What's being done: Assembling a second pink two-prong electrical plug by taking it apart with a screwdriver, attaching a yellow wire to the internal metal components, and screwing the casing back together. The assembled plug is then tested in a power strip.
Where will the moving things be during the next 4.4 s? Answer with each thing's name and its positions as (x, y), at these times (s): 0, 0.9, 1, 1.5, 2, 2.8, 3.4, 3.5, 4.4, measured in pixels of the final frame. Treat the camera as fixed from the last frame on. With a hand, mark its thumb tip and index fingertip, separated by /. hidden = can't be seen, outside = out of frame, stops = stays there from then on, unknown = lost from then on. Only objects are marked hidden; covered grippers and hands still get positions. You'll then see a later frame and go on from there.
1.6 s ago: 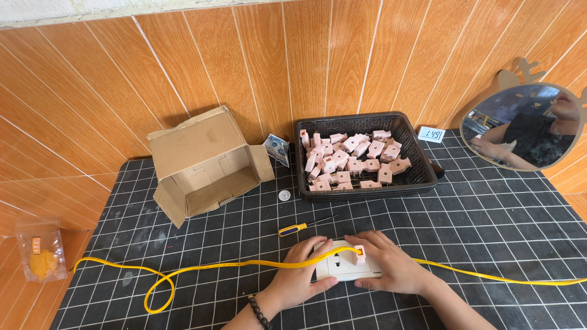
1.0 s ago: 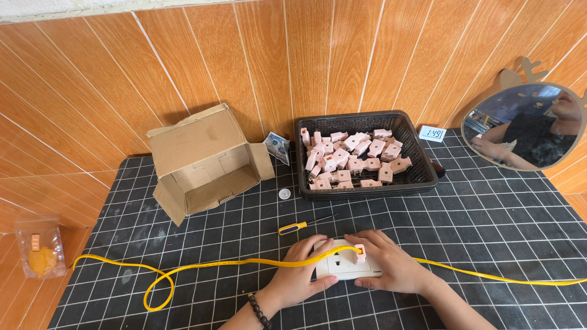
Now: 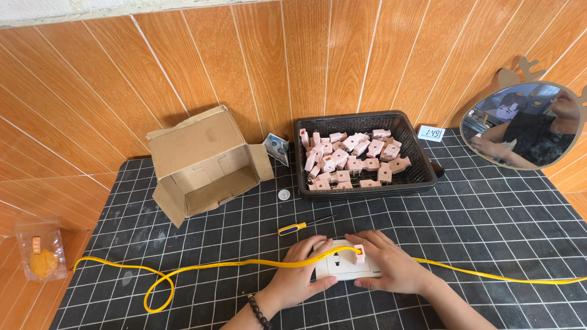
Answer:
left hand: (334, 278)/(332, 241) (336, 280)/(322, 231) (335, 279)/(320, 230) (335, 279)/(321, 231) (334, 278)/(328, 235) (334, 277)/(332, 239) stops
right hand: (353, 284)/(346, 239) (392, 231)/(377, 201) (380, 238)/(374, 203) (356, 292)/(352, 225) (355, 289)/(353, 224) (356, 286)/(347, 232) stops

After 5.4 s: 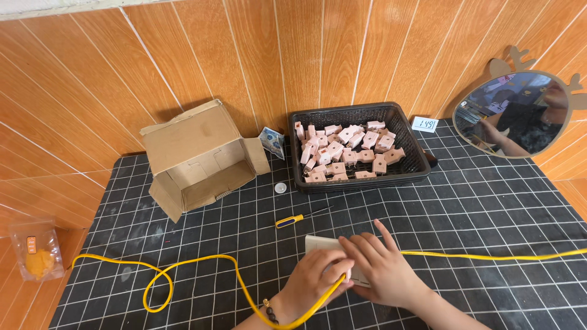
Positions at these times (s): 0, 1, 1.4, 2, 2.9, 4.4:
white power strip: (338, 257) (462, 220) stops
yellow wire: (206, 258) (199, 245) (199, 241) (206, 242) stops
yellow-handled screwdriver: (300, 217) (300, 217) (300, 217) (298, 217) (310, 242) (300, 246)
pink plug casing: (347, 273) (334, 238) (340, 228) (350, 223) (352, 224) (348, 240)
left hand: (352, 280)/(351, 262) (329, 264)/(330, 244) (333, 266)/(326, 238) (280, 230)/(284, 214) (306, 248)/(308, 240) (294, 237)/(298, 246)
right hand: (343, 282)/(341, 241) (395, 246)/(414, 216) (347, 223)/(329, 226) (361, 213)/(339, 214) (363, 215)/(344, 212) (342, 244)/(343, 235)

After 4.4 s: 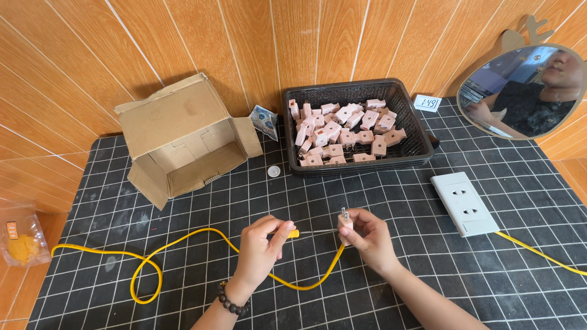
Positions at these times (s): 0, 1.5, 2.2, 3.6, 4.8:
left hand: (289, 225)/(294, 234) (289, 223)/(296, 222) (292, 229)/(297, 215) (293, 228)/(295, 212) (296, 228)/(297, 221)

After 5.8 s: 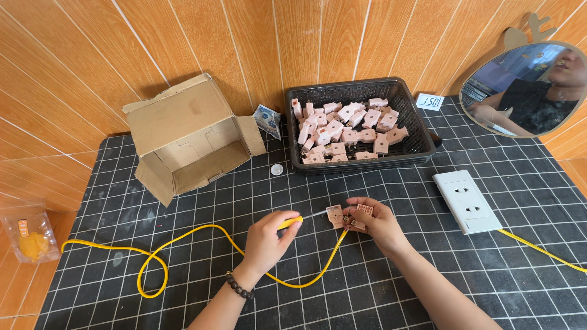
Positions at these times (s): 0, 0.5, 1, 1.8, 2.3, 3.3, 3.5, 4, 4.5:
yellow-handled screwdriver: (300, 219) (299, 219) (297, 217) (298, 217) (296, 222) (276, 212) (275, 212) (296, 224) (297, 225)
pink plug casing: (336, 216) (336, 216) (336, 217) (346, 191) stops
pink plug cover half: (362, 215) (365, 217) hidden hidden hidden (388, 208) stops
metal plug prong: (350, 226) (348, 231) (348, 231) (348, 231) (348, 231) (346, 235) (344, 238) (345, 221) (345, 220)
metal plug prong: (347, 223) (342, 228) (342, 228) (342, 228) (342, 228) (342, 228) (336, 232) (337, 214) (338, 214)
left hand: (299, 224)/(299, 216) (298, 224)/(299, 217) (295, 222)/(297, 212) (296, 222)/(298, 213) (295, 222)/(295, 219) (271, 205)/(273, 209) (277, 210)/(276, 208) (293, 230)/(298, 218) (294, 231)/(300, 222)
right hand: (351, 209)/(347, 202) (348, 219)/(351, 214) (347, 219)/(340, 217) (355, 221)/(353, 219) (352, 209)/(351, 208) (353, 234)/(351, 230) (348, 239)/(347, 234) (352, 213)/(351, 211) (350, 214)/(352, 211)

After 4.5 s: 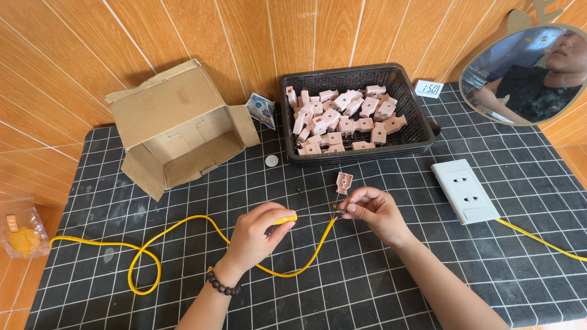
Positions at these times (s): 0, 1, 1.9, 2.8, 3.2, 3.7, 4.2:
yellow-handled screwdriver: (293, 217) (297, 219) (318, 251) (320, 253) (318, 250) (316, 247) (323, 258)
metal plug prong: (342, 211) (346, 205) (347, 202) (347, 200) (348, 199) (345, 208) hidden
metal plug prong: (335, 205) (339, 201) (339, 197) (336, 194) (332, 190) (333, 188) (349, 212)
left hand: (290, 223)/(296, 214) (295, 226)/(296, 214) (318, 252)/(313, 246) (316, 255)/(311, 249) (316, 250)/(310, 248) (316, 248)/(310, 244) (320, 261)/(317, 253)
right hand: (348, 205)/(349, 201) (351, 207)/(351, 202) (355, 201)/(354, 197) (351, 205)/(354, 202) (348, 205)/(348, 203) (346, 206)/(348, 209) (354, 205)/(337, 210)

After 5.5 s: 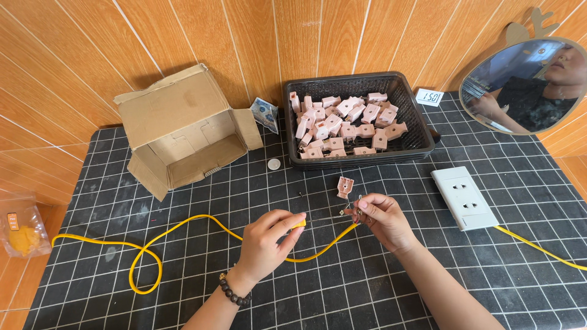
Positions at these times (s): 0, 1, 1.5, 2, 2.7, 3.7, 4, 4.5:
yellow-handled screwdriver: (303, 224) (308, 225) (308, 223) (310, 225) (308, 229) (323, 261) (322, 248) (293, 219)
metal plug prong: (358, 205) (353, 206) (356, 206) (356, 205) (356, 206) (362, 198) (374, 189) (362, 191)
left hand: (300, 226)/(304, 216) (297, 229)/(313, 223) (305, 235)/(310, 219) (303, 231)/(311, 223) (312, 236)/(307, 232) (322, 263)/(317, 256) (325, 255)/(323, 237) (294, 224)/(289, 214)
right hand: (362, 206)/(359, 206) (352, 208)/(350, 212) (355, 207)/(356, 212) (357, 205)/(356, 210) (354, 206)/(353, 210) (366, 194)/(361, 197) (376, 187)/(371, 188) (365, 193)/(359, 192)

